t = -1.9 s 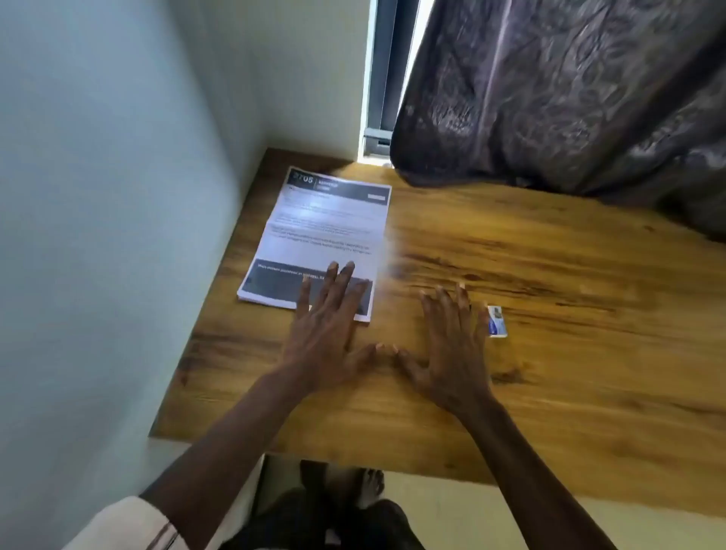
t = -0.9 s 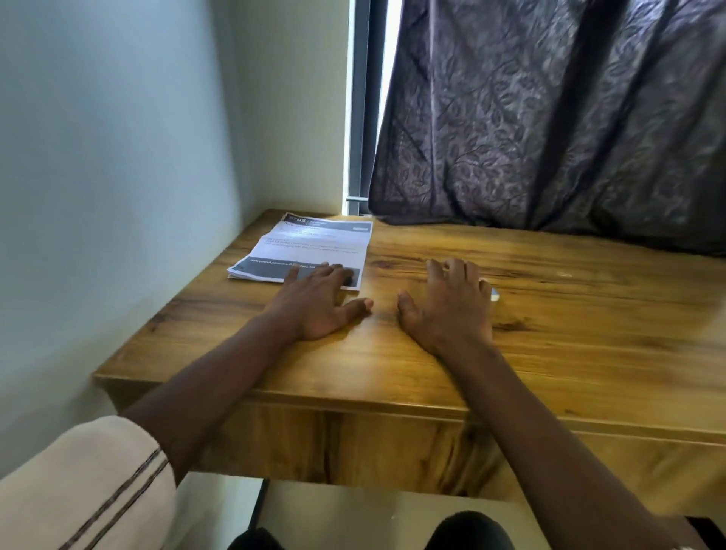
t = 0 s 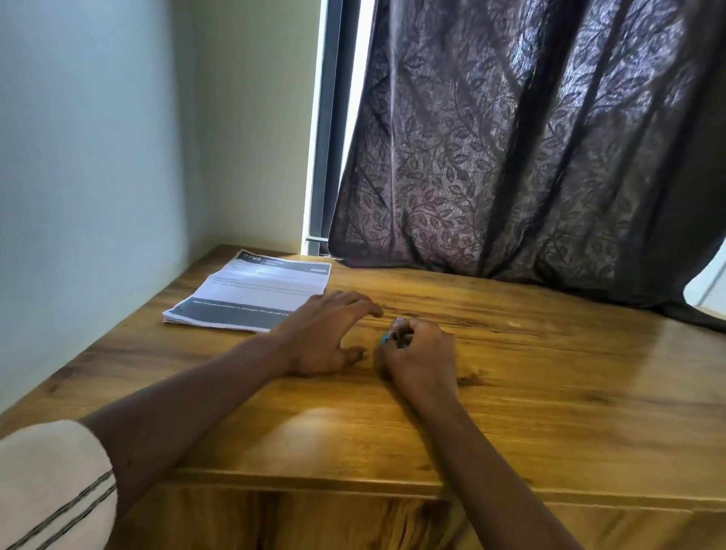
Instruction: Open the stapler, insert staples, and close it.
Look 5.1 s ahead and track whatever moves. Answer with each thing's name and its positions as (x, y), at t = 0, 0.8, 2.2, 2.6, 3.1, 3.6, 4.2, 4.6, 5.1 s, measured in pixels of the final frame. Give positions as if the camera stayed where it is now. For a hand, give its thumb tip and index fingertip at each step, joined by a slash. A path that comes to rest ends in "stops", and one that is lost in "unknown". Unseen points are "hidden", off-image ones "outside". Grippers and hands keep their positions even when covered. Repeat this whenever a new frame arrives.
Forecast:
small metal stapler with blue tips: (396, 338) (368, 287) (377, 292) (366, 291) (363, 285) (356, 287) (372, 281) (368, 289) (355, 305)
left hand: (371, 351)/(385, 304) (359, 294)/(359, 274) (367, 300)/(377, 279) (344, 272)/(345, 259) (328, 276)/(338, 268) (343, 265)/(339, 260) (366, 281)/(360, 279) (351, 285)/(359, 285) (352, 286)/(357, 296)
right hand: (385, 339)/(388, 332) (364, 288)/(364, 282) (367, 294)/(375, 291) (407, 289)/(402, 283) (407, 281)/(405, 269) (390, 280)/(387, 271) (377, 282)/(373, 268) (381, 286)/(381, 272) (399, 281)/(404, 270)

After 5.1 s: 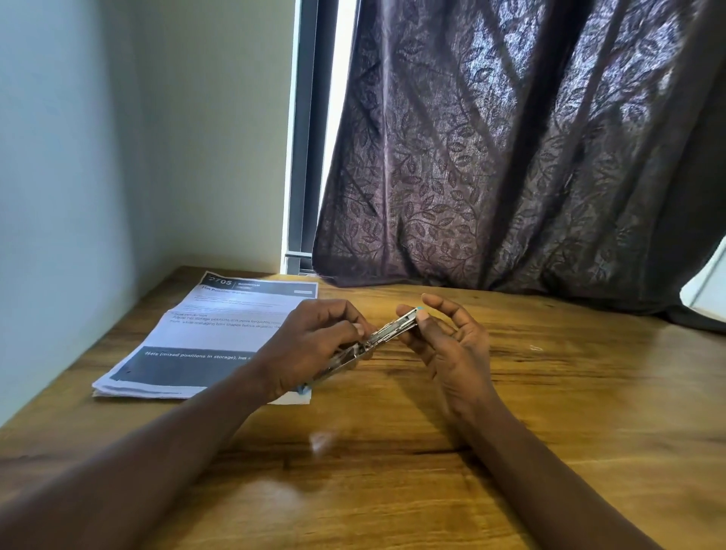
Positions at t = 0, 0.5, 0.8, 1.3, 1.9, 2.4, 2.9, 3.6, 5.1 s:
small metal stapler with blue tips: (363, 348) (378, 387) (379, 392) (380, 397) (391, 404) (395, 413) (405, 411) (407, 411) (411, 427)
blue and white staple box: (479, 387) (479, 387) (479, 387) (479, 387) (479, 387) (479, 387) (479, 387) (479, 387) (458, 374)
left hand: (359, 325)/(367, 338) (376, 338)/(385, 332) (383, 368)/(392, 346) (386, 383)/(395, 377) (387, 395)/(392, 390) (392, 400)/(396, 398) (399, 396)/(405, 391) (378, 373)/(386, 371) (358, 361)/(360, 362)
right hand: (417, 314)/(420, 298) (401, 319)/(391, 308) (399, 322)/(391, 308) (398, 327)/(388, 317) (390, 332)/(385, 327) (385, 334)/(384, 334) (387, 335)/(385, 336) (390, 334)/(386, 338) (432, 375)/(456, 360)

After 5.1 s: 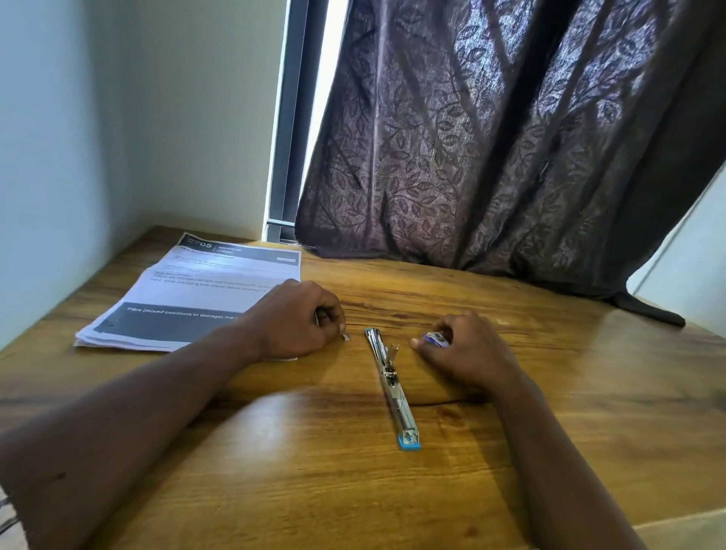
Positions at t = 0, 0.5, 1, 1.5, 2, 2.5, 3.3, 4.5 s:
blue and white staple box: (436, 339) (390, 301) (374, 294) (377, 294) (385, 294) (388, 295) (388, 312) (399, 304)
left hand: (344, 324)/(345, 326) (369, 303)/(365, 271) (362, 297)/(363, 275) (361, 296)/(365, 275) (352, 294)/(366, 269) (354, 291)/(360, 275) (358, 315)/(370, 304) (357, 340)/(354, 338)
right hand: (411, 340)/(433, 329) (376, 312)/(386, 271) (399, 297)/(393, 262) (397, 306)/(388, 285) (402, 306)/(396, 292) (407, 301)/(398, 288) (399, 312)/(392, 301) (415, 315)/(409, 301)

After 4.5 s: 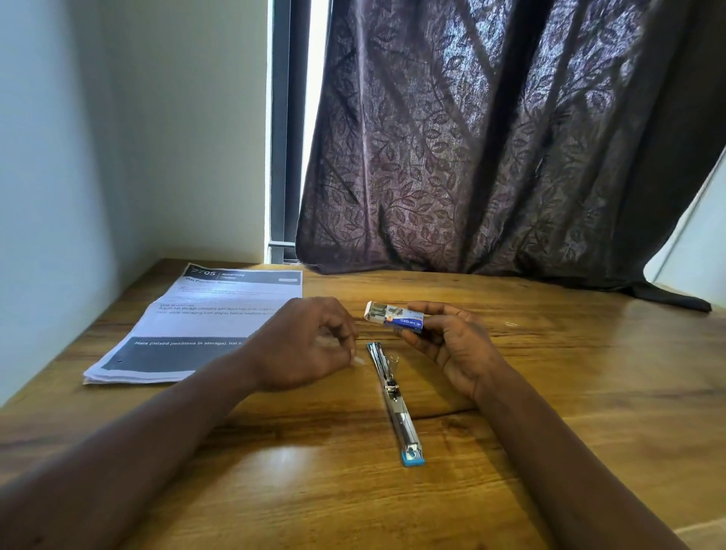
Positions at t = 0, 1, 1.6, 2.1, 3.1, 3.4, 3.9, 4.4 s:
blue and white staple box: (395, 316) (389, 318) (379, 318) (376, 323) (376, 331) (382, 324) (377, 321) (373, 323)
longer strip of staples: (356, 361) (353, 375) stops
short piece of staples: hidden (345, 351) (345, 312) hidden hidden hidden hidden hidden
left hand: (355, 357)/(353, 355) (348, 345)/(353, 341) (346, 319)/(344, 307) (345, 319)/(352, 306) (346, 329)/(364, 320) (354, 324)/(365, 312) (348, 319)/(352, 302) (354, 324)/(352, 309)
right hand: (414, 326)/(407, 312) (410, 328)/(401, 314) (405, 322)/(389, 309) (401, 325)/(384, 312) (393, 323)/(381, 317) (399, 318)/(386, 311) (398, 320)/(385, 312) (387, 325)/(380, 312)

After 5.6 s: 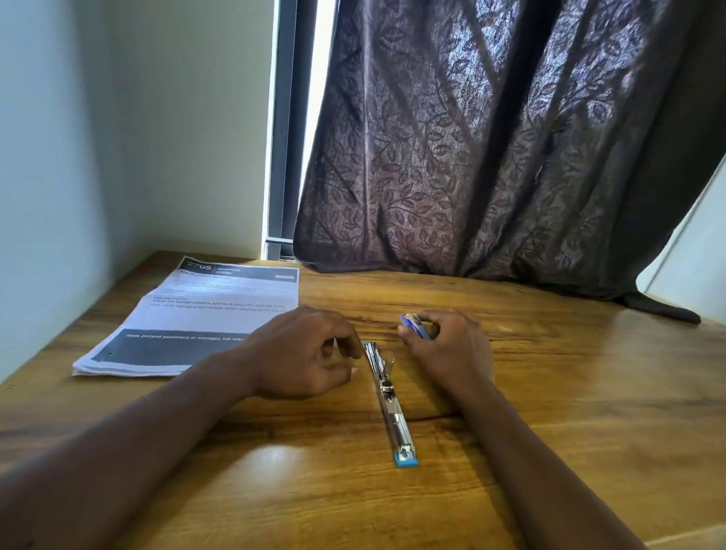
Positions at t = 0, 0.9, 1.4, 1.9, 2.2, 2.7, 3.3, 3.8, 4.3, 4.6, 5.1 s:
small metal stapler with blue tips: hidden (391, 390) (369, 358) (373, 343) (374, 345) (378, 342) (374, 341) (372, 339) (373, 341) (366, 334) (359, 327)
blue and white staple box: (415, 327) hidden hidden hidden hidden hidden hidden hidden hidden (412, 342) (412, 342)
left hand: (361, 370)/(363, 354) (336, 337)/(335, 331) (338, 328)/(342, 317) (339, 324)/(346, 317) (345, 337)/(353, 321) (348, 334)/(357, 318) (345, 338)/(353, 326) (353, 339)/(356, 323) (358, 336)/(355, 333) (346, 338)/(352, 330) (334, 327)/(352, 316)
right hand: (402, 322)/(421, 309) (367, 370)/(383, 364) (370, 362)/(385, 354) (371, 350)/(373, 335) (368, 351)/(370, 334) (366, 347)/(370, 331) (364, 348)/(368, 330) (363, 347)/(367, 326) (359, 350)/(359, 328) (374, 339)/(371, 317) (382, 327)/(372, 307)

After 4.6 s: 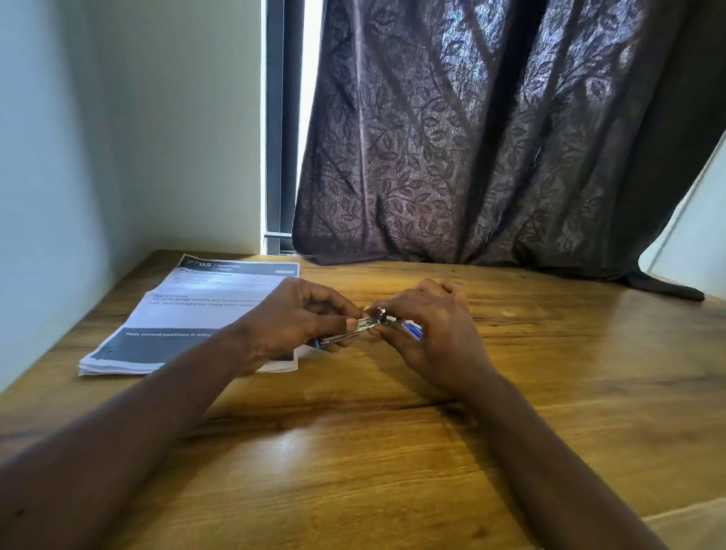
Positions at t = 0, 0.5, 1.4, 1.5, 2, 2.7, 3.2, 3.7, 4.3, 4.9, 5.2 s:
small metal stapler with blue tips: (369, 323) (362, 316) (359, 290) (358, 296) (365, 318) (366, 311) (372, 313) (371, 311) (366, 325) (373, 352) (369, 354)
blue and white staple box: (413, 330) (413, 330) (413, 330) hidden hidden hidden hidden hidden hidden (416, 319) (407, 316)
left hand: (349, 327)/(355, 320) (337, 317)/(355, 306) (317, 265)/(319, 263) (317, 265)/(320, 262) (353, 299)/(359, 294) (371, 326)/(377, 305) (371, 330)/(382, 296) (368, 327)/(381, 297) (356, 341)/(364, 313) (357, 363)/(365, 333) (336, 294)/(317, 278)
right hand: (377, 328)/(373, 306) (385, 315)/(374, 296) (383, 319)/(390, 310) (389, 308)/(394, 297) (371, 312)/(364, 295) (363, 328)/(366, 284) (371, 328)/(366, 304) (372, 327)/(370, 309) (387, 346)/(371, 306) (408, 325)/(420, 312) (378, 296)/(385, 287)

